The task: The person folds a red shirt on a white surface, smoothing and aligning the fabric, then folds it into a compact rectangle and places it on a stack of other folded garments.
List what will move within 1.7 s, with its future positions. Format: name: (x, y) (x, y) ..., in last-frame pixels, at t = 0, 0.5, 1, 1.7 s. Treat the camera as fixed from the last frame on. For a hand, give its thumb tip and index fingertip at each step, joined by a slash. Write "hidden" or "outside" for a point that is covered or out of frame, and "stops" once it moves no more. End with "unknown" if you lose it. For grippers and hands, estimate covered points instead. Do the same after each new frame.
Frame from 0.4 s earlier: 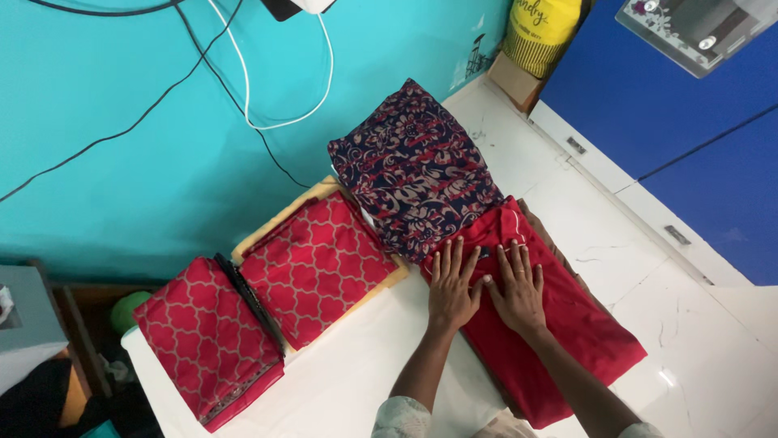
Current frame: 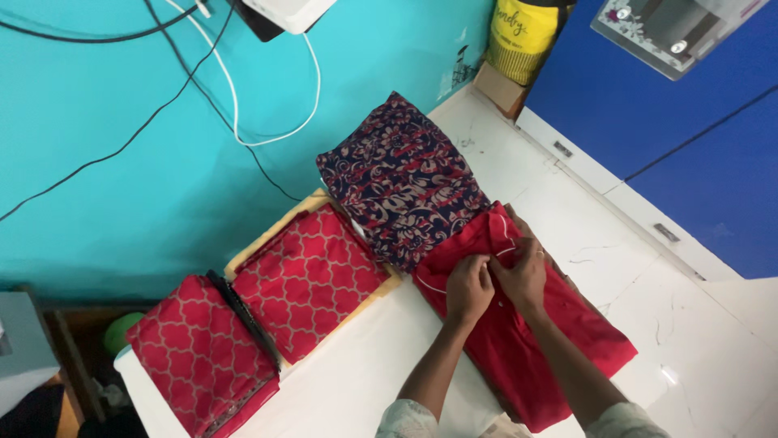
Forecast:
left hand: (484, 266)/(485, 259) (490, 244)/(488, 244) (492, 232)/(480, 230) (492, 249)/(491, 228)
right hand: (496, 256)/(519, 245) (514, 257)/(516, 248) (513, 258)/(517, 251) (503, 269)/(514, 241)

